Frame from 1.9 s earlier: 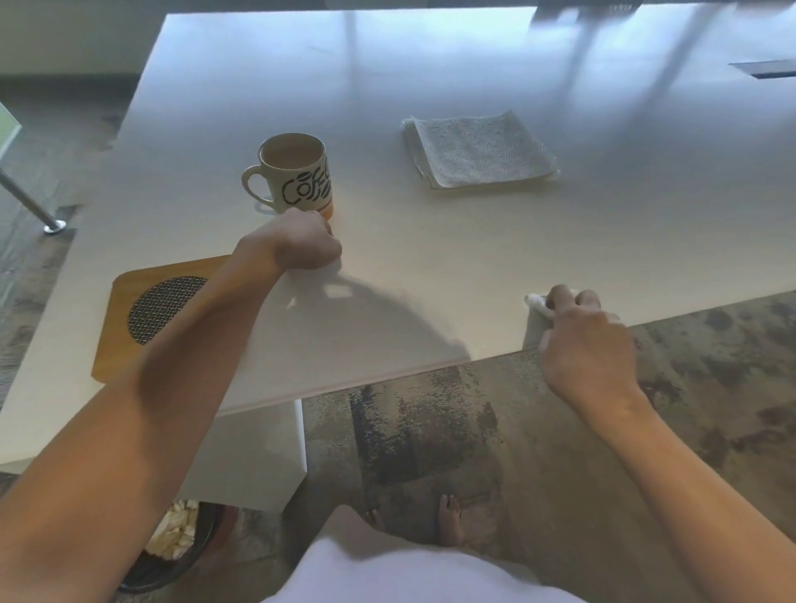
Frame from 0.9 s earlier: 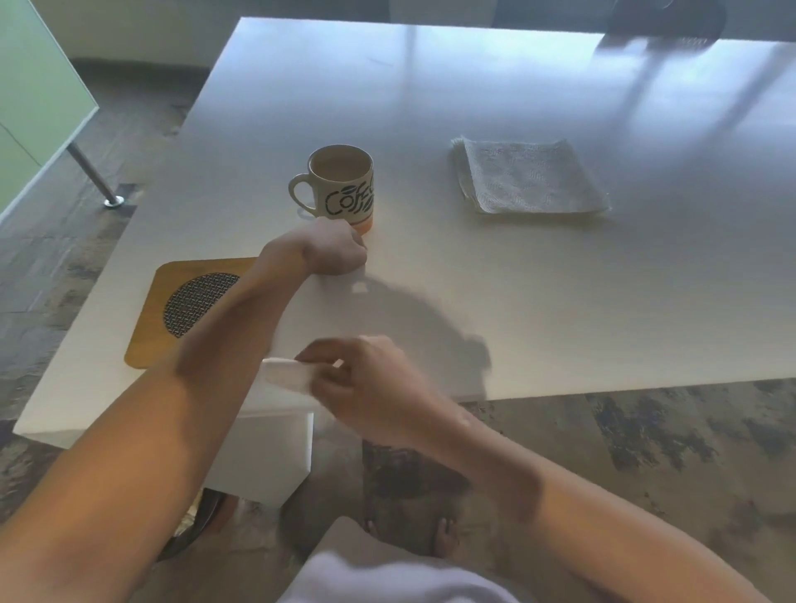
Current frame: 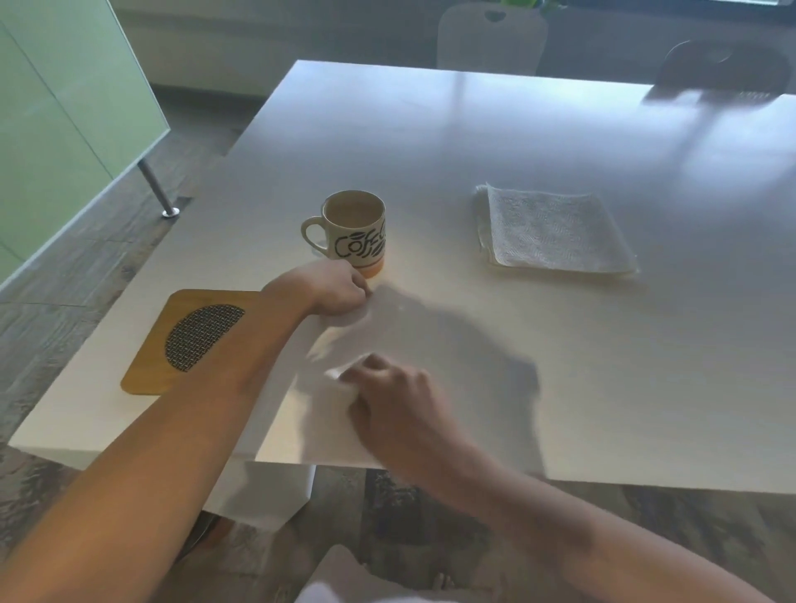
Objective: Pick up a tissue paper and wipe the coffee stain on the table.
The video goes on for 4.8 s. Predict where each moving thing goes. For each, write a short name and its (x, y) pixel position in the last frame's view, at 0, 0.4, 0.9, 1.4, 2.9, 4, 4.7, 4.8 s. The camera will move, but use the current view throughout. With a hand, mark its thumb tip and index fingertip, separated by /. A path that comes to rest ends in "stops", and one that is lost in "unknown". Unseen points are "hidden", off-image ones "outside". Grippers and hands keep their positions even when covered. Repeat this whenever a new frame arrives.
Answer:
crumpled stained tissue: (346, 369) (348, 390) (413, 311) (427, 278) (415, 267) (367, 292) (430, 274) (435, 276)
coffee mug with lettering: (354, 233) (354, 233) (354, 233) (357, 233) (392, 193) (394, 196) (400, 208) (398, 208)
left hand: (353, 294)/(373, 294) (345, 298)/(366, 292) (345, 175)/(326, 180) (374, 249)/(352, 207) (427, 183)/(381, 154) (434, 183)/(381, 161) (436, 202)/(391, 166) (433, 202)/(388, 165)
right hand: (359, 394)/(329, 367) (354, 385)/(336, 382) (419, 304)/(399, 302) (424, 260)/(417, 265) (426, 249)/(416, 228) (370, 279)/(355, 267) (413, 267)/(400, 253) (417, 263)/(400, 251)

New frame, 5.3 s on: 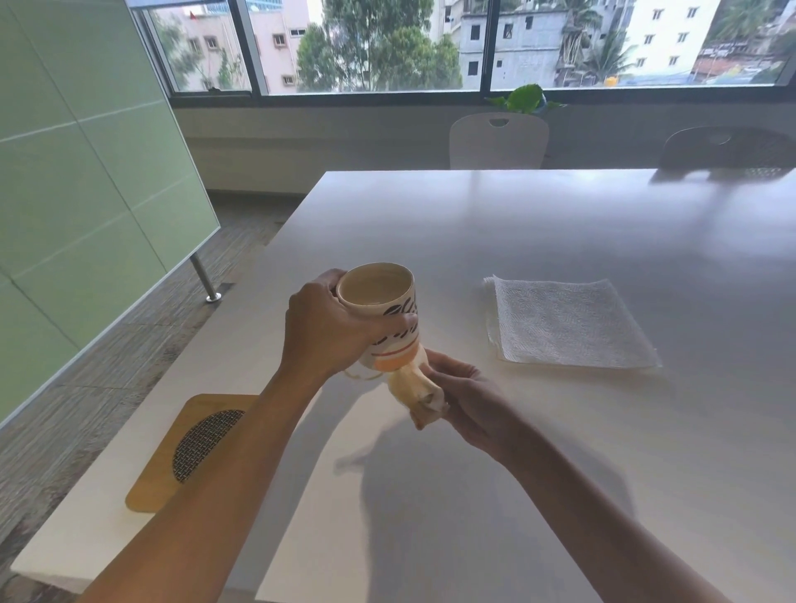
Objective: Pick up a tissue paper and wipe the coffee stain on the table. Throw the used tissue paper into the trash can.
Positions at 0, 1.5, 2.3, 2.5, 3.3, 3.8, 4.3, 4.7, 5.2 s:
crumpled stained tissue: (417, 392) (362, 330) (345, 447) (378, 456) (401, 411) (466, 359) (414, 380) (298, 379) (78, 405)
coffee mug with lettering: (381, 316) (290, 323) (336, 323) (341, 326) (350, 332) stops
left hand: (412, 305)/(369, 278) (314, 309)/(270, 296) (361, 314)/(321, 303) (367, 319)/(328, 306) (379, 329)/(329, 310) (299, 315)/(291, 311) (321, 361)/(322, 356) (250, 357)/(282, 381) (40, 387)/(50, 395)
right hand: (417, 370)/(399, 360) (380, 341)/(354, 332) (378, 446)/(325, 452) (388, 449)/(355, 441) (417, 394)/(385, 412) (467, 359)/(452, 358) (421, 375)/(404, 369) (306, 378)/(285, 363) (86, 402)/(81, 394)

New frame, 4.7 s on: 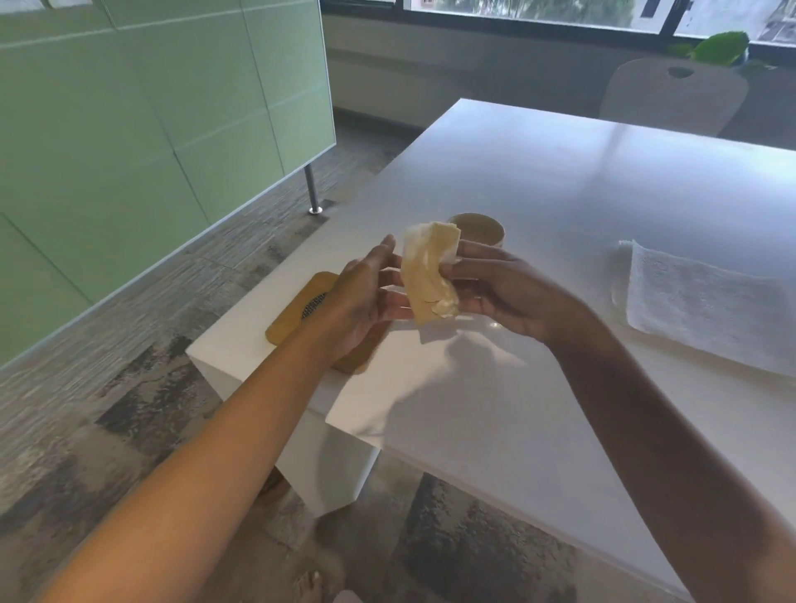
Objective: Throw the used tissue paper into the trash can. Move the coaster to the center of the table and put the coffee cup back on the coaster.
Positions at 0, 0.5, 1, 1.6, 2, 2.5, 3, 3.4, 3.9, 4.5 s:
crumpled stained tissue: (430, 271) (251, 242) (144, 278) (160, 383) (177, 439) (177, 439) hidden hidden hidden hidden
wooden coaster with mesh center: (318, 313) (318, 313) (318, 313) (318, 313) (318, 313) (318, 313) (318, 313) (318, 313) (337, 317) (336, 310)
left hand: (392, 240)/(414, 270) (228, 218)/(234, 227) (137, 265)/(143, 267) (157, 370)/(149, 370) (159, 366)/(151, 366) (206, 304)/(203, 302) (244, 244)/(240, 237) (302, 277)/(290, 273) (332, 300)/(302, 291) (292, 288)/(297, 283)
right hand: (440, 271)/(423, 254) (256, 241)/(252, 235) (162, 264)/(168, 258) (132, 280)/(140, 278) (139, 280)/(147, 278) (183, 268)/(182, 264) (262, 255)/(256, 248) (351, 262)/(377, 248) (351, 308)/(406, 291) (377, 301)/(398, 288)

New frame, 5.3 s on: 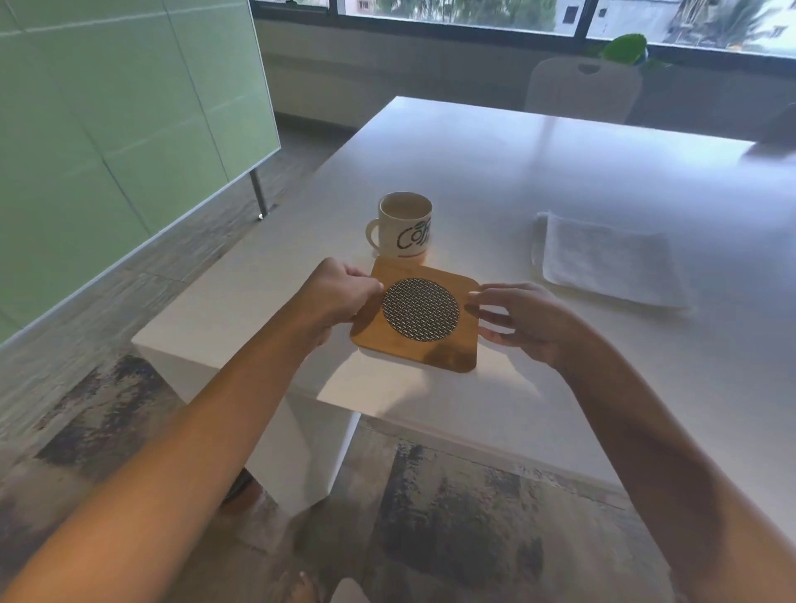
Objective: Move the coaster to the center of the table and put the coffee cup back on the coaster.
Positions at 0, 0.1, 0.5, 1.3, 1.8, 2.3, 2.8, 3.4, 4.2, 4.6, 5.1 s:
coffee mug with lettering: (404, 228) (404, 228) (404, 228) (404, 228) (404, 228) (404, 228) (404, 228) (405, 227) (421, 232) (465, 263) (512, 316)
wooden coaster with mesh center: (419, 311) (441, 314) (494, 347) (505, 368) (505, 370) (505, 379) stops
left hand: (380, 286)/(380, 292) (401, 290)/(400, 297) (443, 322)/(459, 326) (442, 344)/(452, 363) (440, 348)/(452, 364) (428, 303)/(429, 299) (412, 220)/(376, 191) (426, 235)/(396, 208) (452, 234)/(418, 212) (499, 273)/(463, 244) (549, 333)/(511, 289)
right hand: (468, 300)/(471, 297) (486, 305)/(488, 304) (537, 337)/(539, 339) (543, 353)/(553, 339) (546, 357)/(559, 336) (539, 318)/(555, 304) (452, 247)/(473, 213) (405, 262)/(415, 216) (422, 267)/(431, 224) (461, 302)/(472, 250) (516, 355)/(519, 292)

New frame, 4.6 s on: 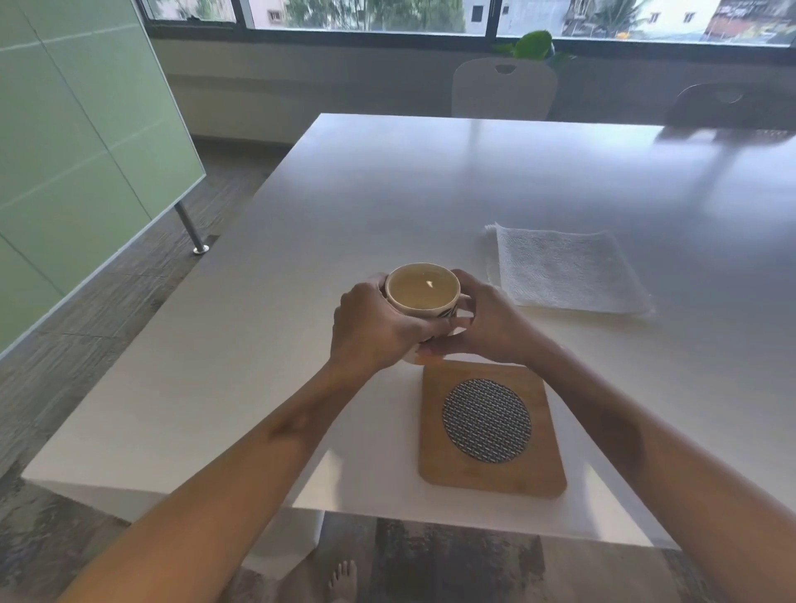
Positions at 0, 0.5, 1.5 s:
coffee mug with lettering: (423, 308) (487, 369) (506, 407)
left hand: (462, 320)/(418, 288) (529, 389)/(478, 336) (518, 440)/(503, 366)
right hand: (426, 353)/(428, 290) (496, 410)/(487, 334) (504, 455)/(508, 368)

